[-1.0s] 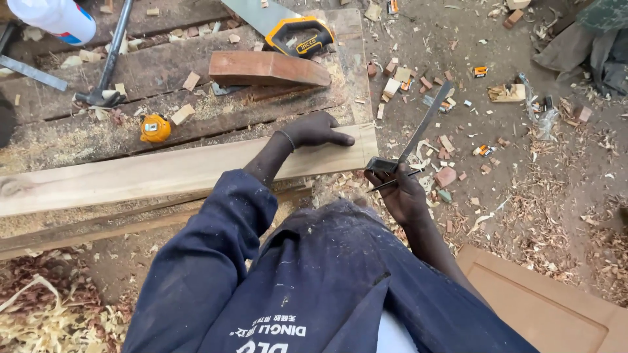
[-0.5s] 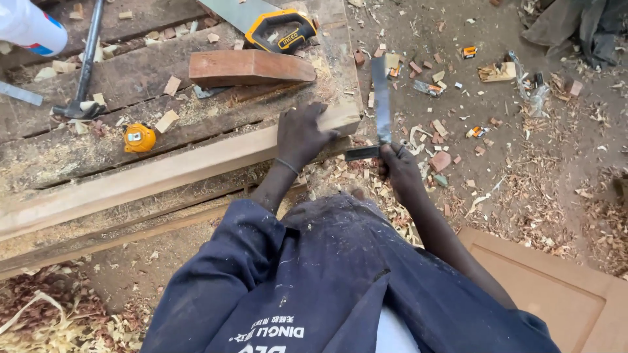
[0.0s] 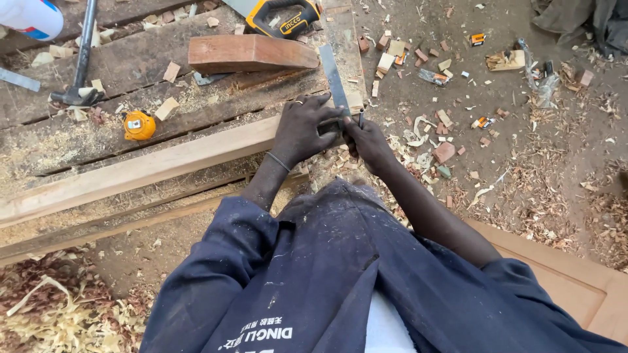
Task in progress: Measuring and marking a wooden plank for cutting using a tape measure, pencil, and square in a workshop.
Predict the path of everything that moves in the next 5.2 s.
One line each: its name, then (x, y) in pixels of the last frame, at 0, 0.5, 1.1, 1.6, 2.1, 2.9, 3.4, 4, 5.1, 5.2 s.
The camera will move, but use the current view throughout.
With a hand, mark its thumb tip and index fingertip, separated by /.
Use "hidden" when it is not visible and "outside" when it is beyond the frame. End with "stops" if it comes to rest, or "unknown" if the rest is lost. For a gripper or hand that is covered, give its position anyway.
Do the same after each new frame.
long pale wooden plank: (177, 162) (181, 155) (182, 155) (180, 156) (178, 159) (172, 161) (177, 173) stops
metal try square with black handle: (337, 93) (335, 91) (337, 91) (336, 90) (334, 88) (395, 71) (401, 80) (395, 91) (340, 114) (341, 113)
pencil: (361, 122) (365, 128) (367, 128) (387, 100) (370, 110) (385, 127) (393, 135) (389, 146) (359, 162) (359, 163)
left hand: (336, 135)/(340, 114) (338, 136)/(343, 113) (340, 137)/(344, 113) (338, 135)/(342, 114) (338, 134)/(341, 114) (175, 126)/(115, 140) (120, 183)/(72, 214) (124, 189)/(105, 222) (338, 155)/(348, 121) (338, 154)/(349, 120)
right hand: (347, 118)/(343, 132) (353, 122)/(349, 134) (354, 122)/(348, 133) (388, 83)/(373, 101) (363, 108)/(362, 109) (386, 99)/(375, 105) (398, 104)/(385, 108) (394, 118)/(387, 119) (349, 139)/(343, 143) (350, 138)/(344, 143)

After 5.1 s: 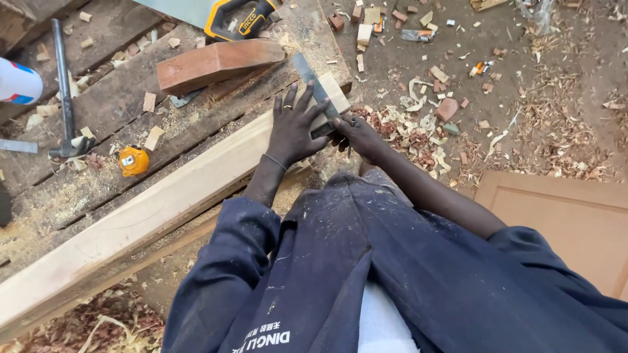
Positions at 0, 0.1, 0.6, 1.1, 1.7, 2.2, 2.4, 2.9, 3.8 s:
long pale wooden plank: (172, 196) (171, 197) (173, 194) (178, 191) (196, 157) (208, 137) (209, 139) (208, 147) (174, 186)
metal try square with black handle: (319, 96) (319, 96) (320, 95) (320, 92) (317, 87) (315, 82) (315, 81) (319, 86) (320, 91)
pencil: (350, 140) (350, 141) (350, 140) (392, 95) (349, 76) (343, 82) (344, 82) (365, 93) (373, 113)
left hand: (327, 138)/(329, 102) (327, 137)/(329, 101) (326, 139)/(329, 102) (326, 137)/(329, 103) (331, 133)/(328, 95) (327, 122)/(326, 92) (327, 123)/(326, 93) (329, 128)/(328, 93) (330, 136)/(327, 104)
right hand: (334, 119)/(330, 125) (335, 118)/(331, 125) (335, 119)/(332, 127) (390, 78)/(370, 101) (335, 67)/(336, 71) (333, 68)/(338, 74) (334, 68)/(338, 74) (342, 88)/(343, 91) (358, 119)/(358, 116)

